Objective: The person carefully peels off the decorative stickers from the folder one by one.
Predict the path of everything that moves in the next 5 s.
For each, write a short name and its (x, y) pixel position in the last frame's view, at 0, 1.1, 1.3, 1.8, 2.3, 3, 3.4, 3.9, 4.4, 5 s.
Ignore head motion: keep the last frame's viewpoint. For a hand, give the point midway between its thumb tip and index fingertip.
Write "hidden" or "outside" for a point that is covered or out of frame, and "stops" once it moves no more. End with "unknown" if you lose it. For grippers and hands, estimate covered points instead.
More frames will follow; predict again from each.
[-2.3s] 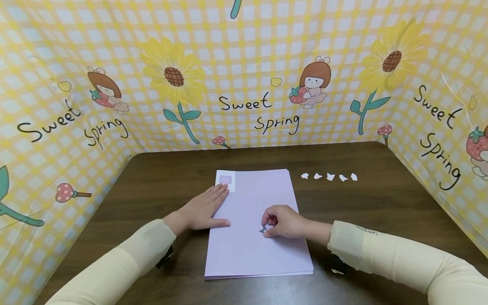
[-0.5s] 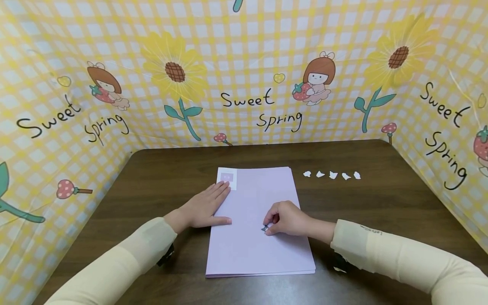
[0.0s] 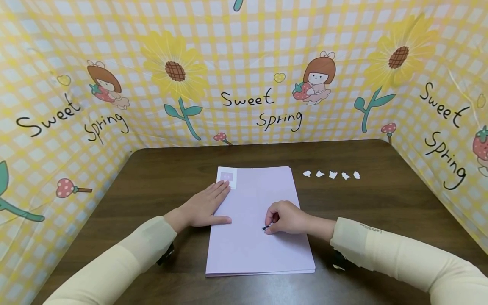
dark cartoon sticker with white back: (265, 228) (271, 216) (275, 212) (280, 202) (289, 192) (325, 170) (349, 166) (367, 168) (368, 173) (368, 174)
right hand: (259, 228) (264, 215) (266, 212) (274, 202) (283, 192) (317, 171) (340, 166) (357, 168) (359, 172) (359, 175)

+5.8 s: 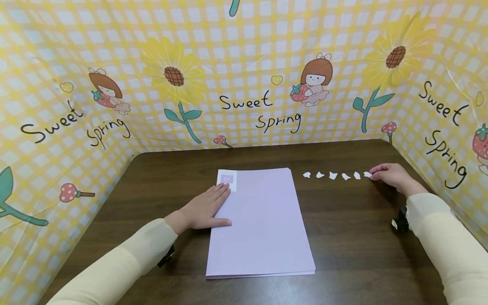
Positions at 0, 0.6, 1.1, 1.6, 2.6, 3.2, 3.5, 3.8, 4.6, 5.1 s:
right hand: (360, 174) (359, 168) (335, 164) (302, 173) (255, 197) (240, 209) (237, 212) (237, 215) (237, 214) (235, 209)

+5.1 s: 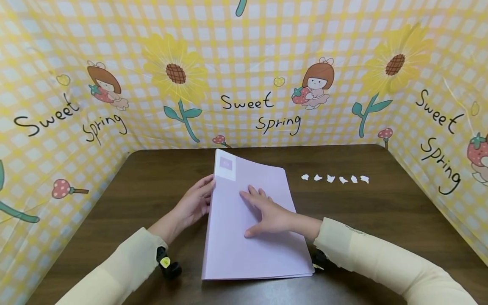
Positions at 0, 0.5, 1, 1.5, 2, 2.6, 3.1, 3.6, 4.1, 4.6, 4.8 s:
lilac folder: (255, 215) (261, 211) (267, 210) (266, 209) (266, 209) (261, 211) (254, 211) (247, 210) (246, 213) (245, 216) (246, 218)
left hand: (208, 177) (212, 171) (230, 179) (241, 167) (248, 162) (259, 171) (233, 177) (203, 187) (200, 190) (199, 191) (199, 194)
right hand: (234, 210) (235, 191) (236, 181) (245, 162) (257, 149) (268, 156) (277, 165) (279, 173) (277, 180) (275, 187) (275, 189)

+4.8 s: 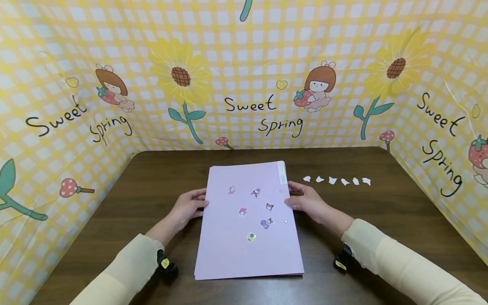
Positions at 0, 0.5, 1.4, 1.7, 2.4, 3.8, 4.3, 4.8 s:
left hand: (202, 195) (201, 199) (202, 202) (202, 203) (208, 202) (213, 210) unknown
right hand: (277, 190) (276, 195) (275, 198) (275, 198) (274, 187) (247, 197) stops

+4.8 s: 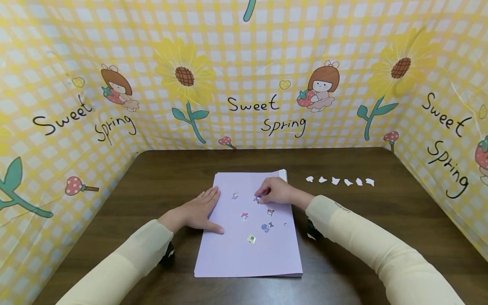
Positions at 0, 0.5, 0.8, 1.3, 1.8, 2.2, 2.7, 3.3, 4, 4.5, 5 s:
black and pink cartoon sticker with white back: (258, 198) (258, 199) (258, 198) (259, 198) (260, 193) (262, 191) (273, 187) (299, 185) (310, 192) stops
right hand: (249, 197) (250, 198) (251, 198) (251, 195) (253, 190) (257, 189) (268, 186) (292, 184) (303, 190) stops

